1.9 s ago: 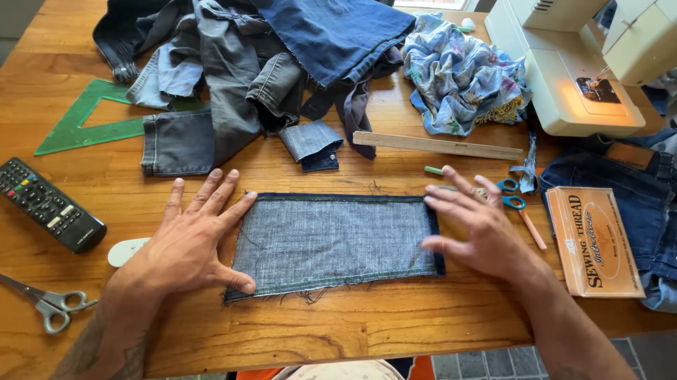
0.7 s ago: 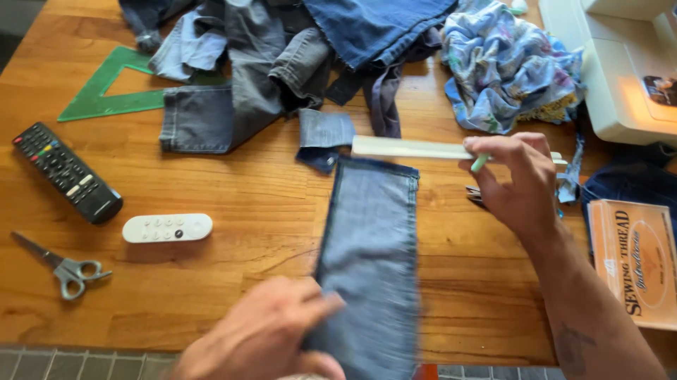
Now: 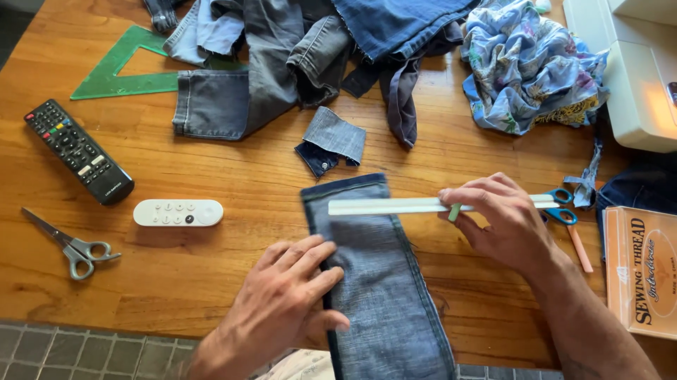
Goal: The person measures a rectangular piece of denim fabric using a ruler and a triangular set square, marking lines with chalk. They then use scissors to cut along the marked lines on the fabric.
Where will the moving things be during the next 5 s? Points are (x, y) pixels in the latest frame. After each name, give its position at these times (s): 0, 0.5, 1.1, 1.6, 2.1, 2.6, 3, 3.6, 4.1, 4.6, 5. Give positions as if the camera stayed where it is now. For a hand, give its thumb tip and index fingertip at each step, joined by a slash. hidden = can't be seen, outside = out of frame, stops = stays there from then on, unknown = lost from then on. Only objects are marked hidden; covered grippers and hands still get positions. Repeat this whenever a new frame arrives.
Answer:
rectangular denim piece: (379, 283) (370, 264) (362, 210) (355, 210) stops
straight ruler: (444, 205) (441, 207) (411, 251) (400, 262) stops
green chalk stick: (454, 212) (460, 212) (429, 257) (419, 272) (416, 276) (427, 241) (407, 244) (404, 249) (391, 252) stops
left hand: (353, 324)/(338, 274) (342, 288)/(327, 205) (332, 200)/(340, 140) (308, 296)/(296, 274) (300, 283)/(289, 275) stops
right hand: (442, 213)/(445, 200) (444, 214)/(447, 199) (425, 250)/(416, 243) (419, 260)/(407, 255) (407, 269)/(405, 259) (413, 244)/(394, 232) (411, 249)/(404, 244) (406, 250)/(407, 253) (398, 256)/(393, 250) stops

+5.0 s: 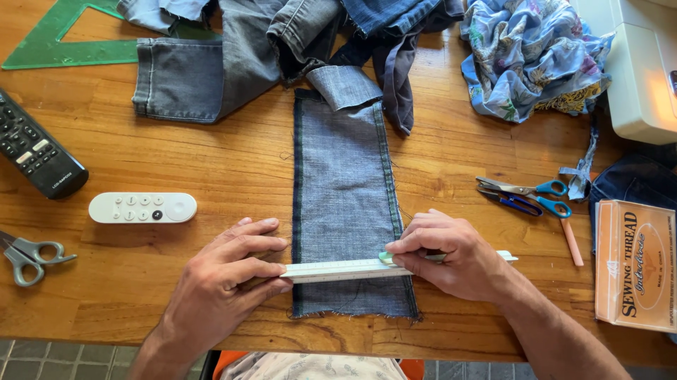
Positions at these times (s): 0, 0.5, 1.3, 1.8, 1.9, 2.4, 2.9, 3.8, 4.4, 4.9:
rectangular denim piece: (347, 203) (347, 203) (347, 203) (353, 233) (362, 252) (374, 261) (366, 267) stops
straight ruler: (397, 266) (397, 267) (412, 273) (498, 176) (512, 167) (509, 161) stops
green chalk stick: (386, 255) (385, 254) (413, 263) (514, 165) (522, 154) (488, 141) (476, 164) (459, 195) (452, 231) (467, 255)
green triangular set square: (85, 34) (85, 34) (85, 34) (85, 34) (85, 34) (85, 34) (98, 34) (84, 114) (380, 298) (366, 276)
left hand: (289, 283)/(281, 277) (289, 283)/(282, 276) (309, 290)/(298, 285) (351, 354)/(335, 296) outside/(352, 328) (350, 286)/(335, 221) (105, 26)/(32, 1) (110, 188)/(106, 180) (324, 337)/(307, 328) (346, 284)/(312, 206)
right hand: (395, 260)/(389, 254) (392, 254)/(387, 249) (428, 281)/(405, 276) (510, 178)/(510, 176) (514, 165)/(513, 162) (482, 165)/(479, 153) (474, 183)/(468, 174) (438, 282)/(466, 217) (446, 316)/(453, 240) (435, 305)/(462, 266)

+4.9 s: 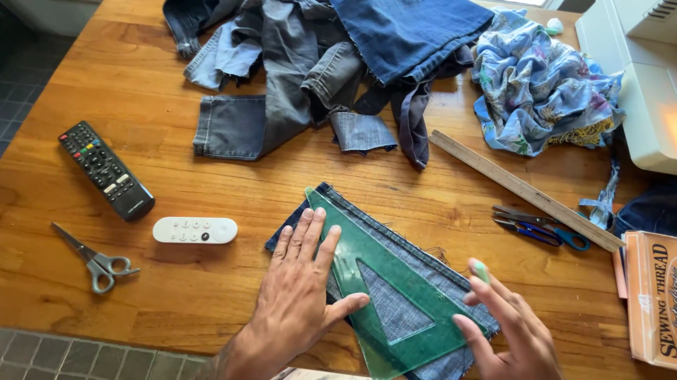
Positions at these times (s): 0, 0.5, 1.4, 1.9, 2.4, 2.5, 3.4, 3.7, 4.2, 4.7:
rectangular denim piece: (381, 280) (381, 280) (381, 280) (381, 280) (363, 267) (362, 251) (343, 225) (341, 225) (308, 270) (299, 272)
green chalk stick: (480, 271) (538, 302) (506, 358) (535, 319) (527, 307) (506, 303) (415, 299) (409, 301) (534, 182) (524, 177)
green triangular set square: (386, 290) (388, 293) (386, 294) (388, 289) (373, 278) (360, 254) (304, 227) (294, 227) (271, 234) (286, 177)
left hand: (368, 299)/(337, 226) (358, 345)/(332, 228) (351, 346)/(340, 246) (365, 338)/(337, 244) (333, 316)/(337, 213) (335, 263)/(339, 188) (313, 203)/(351, 154) (300, 171)/(342, 144) (284, 191)/(301, 151) (283, 139)/(295, 117)
right hand: (453, 321)/(474, 280) (495, 344)/(534, 310) (497, 374)/(505, 363) (489, 350)/(537, 325) (492, 339)/(525, 311) (478, 340)/(504, 310) (405, 354)/(412, 310) (402, 355)/(408, 313) (514, 225)/(525, 187) (522, 188)/(523, 166)

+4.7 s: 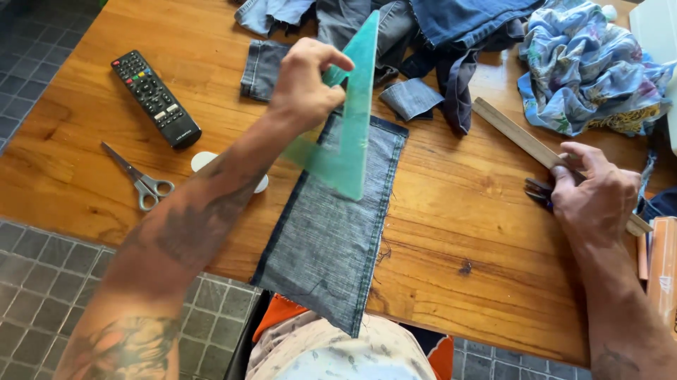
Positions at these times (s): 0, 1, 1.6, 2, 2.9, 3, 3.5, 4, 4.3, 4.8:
rectangular denim piece: (333, 220) (373, 194) (372, 188) (372, 188) (372, 188) (372, 188) (372, 188) (372, 188) (383, 213) (399, 223)
straight ruler: (559, 166) (557, 171) (534, 180) stops
green chalk stick: (565, 156) (571, 154) (558, 157) (412, 218) (403, 209) (402, 215) (450, 189) (432, 250) (439, 284) (430, 298)
green triangular set square: (338, 121) (344, 79) (344, 79) (344, 79) (344, 79) (344, 79) (347, 77) (355, 136) (369, 222) (388, 241)
left hand: (335, 88)/(351, 66) (393, 220)/(415, 150) (387, 260)/(407, 180) (384, 265)/(410, 182) (382, 267)/(412, 180) (382, 267)/(412, 179) (369, 177)/(379, 125) (335, 196)/(356, 185) (356, 288)/(371, 275) (383, 297)/(399, 271)
right hand: (560, 167)/(566, 144) (563, 167)/(571, 154) (547, 174)/(557, 164) (423, 227)/(420, 214) (408, 220)/(416, 217) (407, 221)/(417, 218) (457, 204)/(464, 195) (428, 286)/(425, 261) (437, 319)/(433, 300) (423, 343)/(423, 307)

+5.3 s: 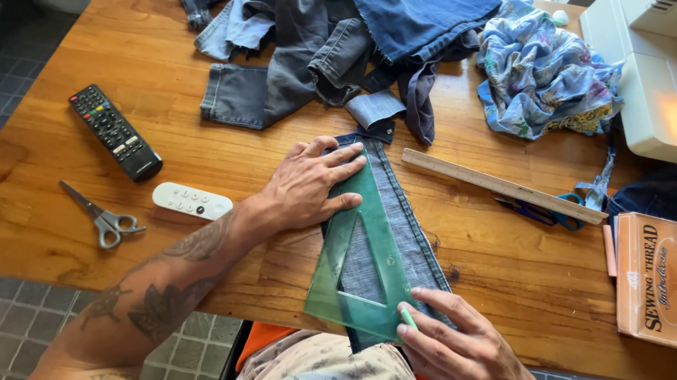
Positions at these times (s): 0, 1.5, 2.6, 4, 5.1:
green chalk stick: (408, 319) (384, 333) (400, 328) (402, 261) hidden
green triangular set square: (362, 264) (342, 247) (350, 242) (346, 239) (347, 235)
left hand: (361, 202)/(365, 161) (342, 195)/(346, 153) (345, 196)/(345, 152) (357, 208)/(344, 142) (355, 209)/(343, 142)
right hand: (404, 354)/(404, 330) (397, 360)/(378, 345) (406, 353)/(393, 338) (407, 289)/(395, 277) (364, 134)/(359, 130)

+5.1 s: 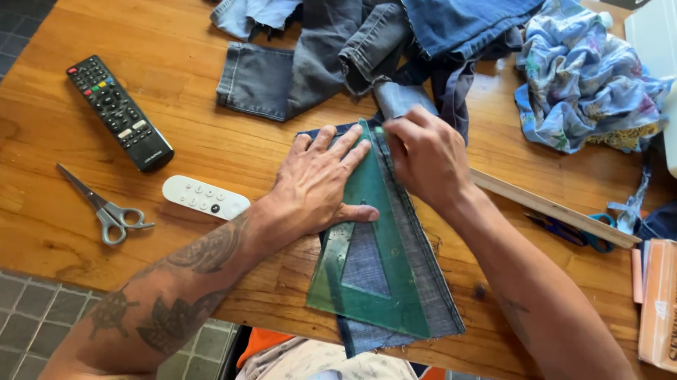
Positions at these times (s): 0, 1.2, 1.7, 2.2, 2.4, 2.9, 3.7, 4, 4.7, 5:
green chalk stick: hidden (396, 200) (392, 188) (409, 229) (404, 235) (409, 239) (391, 188) (373, 135) (401, 214) (424, 297)
left hand: (376, 219)/(366, 145) (384, 224)/(365, 146) (396, 238)/(365, 146) (396, 237)/(366, 140) (396, 237)/(366, 139) (395, 237)/(367, 140) (393, 237)/(368, 141) (395, 238)/(364, 144) (397, 238)/(365, 144) (394, 235)/(369, 167)
right hand: (389, 138)/(385, 134) (404, 206)/(397, 202) (401, 196)/(395, 192) (417, 241)/(410, 234) (411, 247)/(405, 237) (413, 239)/(411, 240) (395, 183)/(393, 187) (376, 143)/(378, 138) (407, 222)/(409, 219) (426, 290)/(426, 289)

